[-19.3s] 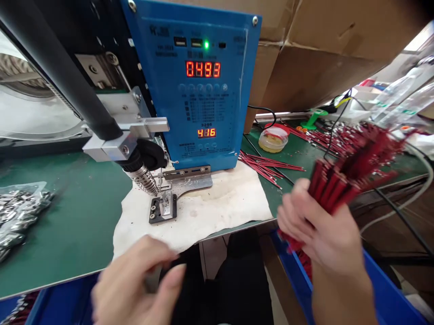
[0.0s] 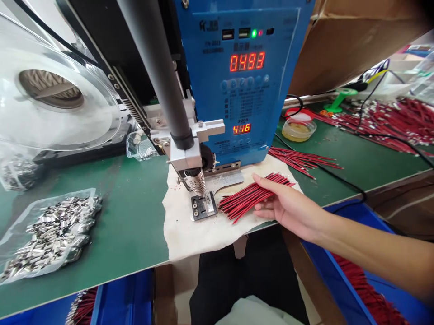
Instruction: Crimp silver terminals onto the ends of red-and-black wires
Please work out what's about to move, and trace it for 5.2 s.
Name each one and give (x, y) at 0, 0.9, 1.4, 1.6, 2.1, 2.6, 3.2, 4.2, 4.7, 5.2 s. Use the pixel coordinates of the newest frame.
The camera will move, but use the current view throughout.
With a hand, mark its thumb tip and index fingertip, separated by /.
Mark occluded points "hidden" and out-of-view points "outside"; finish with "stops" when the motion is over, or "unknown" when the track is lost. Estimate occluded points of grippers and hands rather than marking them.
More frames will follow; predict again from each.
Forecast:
single red-and-black wire: hidden hidden hidden hidden hidden hidden hidden (263, 254) (254, 242) (262, 239)
right hand: (252, 178)/(252, 186) (263, 216)/(262, 211) (251, 210)/(253, 210) (252, 208)/(254, 210) (257, 202)/(258, 209) (260, 192)/(258, 196) (260, 204)/(250, 184) (255, 230)/(244, 234) (247, 225)/(242, 229) (251, 222)/(246, 225)

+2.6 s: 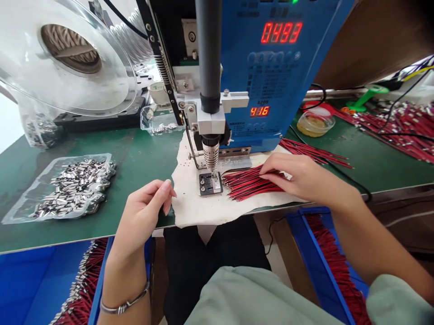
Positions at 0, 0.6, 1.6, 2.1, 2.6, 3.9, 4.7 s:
single red-and-black wire: hidden hidden (260, 231) (252, 221) (262, 219) (272, 200) (292, 153)
left hand: (169, 183)/(171, 201) (170, 183)/(173, 202) (169, 184)/(172, 200) (170, 185)/(173, 201) (203, 209)/(205, 210) (201, 207)/(200, 211) (207, 205)/(206, 210)
right hand: (267, 176)/(263, 180) (263, 189)/(256, 170) (256, 210)/(244, 212) (248, 205)/(243, 209) (253, 202)/(248, 205) (265, 187)/(260, 191) (288, 154)/(278, 156)

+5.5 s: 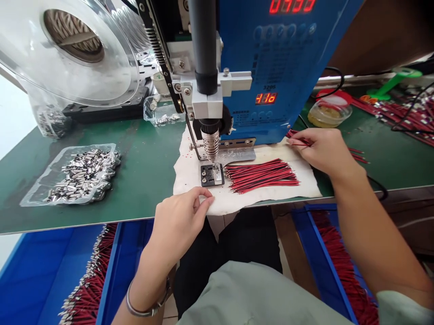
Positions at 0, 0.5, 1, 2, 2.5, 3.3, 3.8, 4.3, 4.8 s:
small silver terminal: hidden hidden hidden hidden hidden (77, 178) (180, 169) (187, 178) (191, 170)
left hand: (208, 197)/(207, 201) (208, 198)/(207, 203) (183, 177)/(182, 181) unknown
right hand: (293, 142)/(286, 144) (293, 144)/(291, 142) (290, 146)/(298, 148) (238, 162)/(236, 168) (231, 166)/(231, 167) (225, 169)/(222, 172) (223, 167)/(223, 170) stops

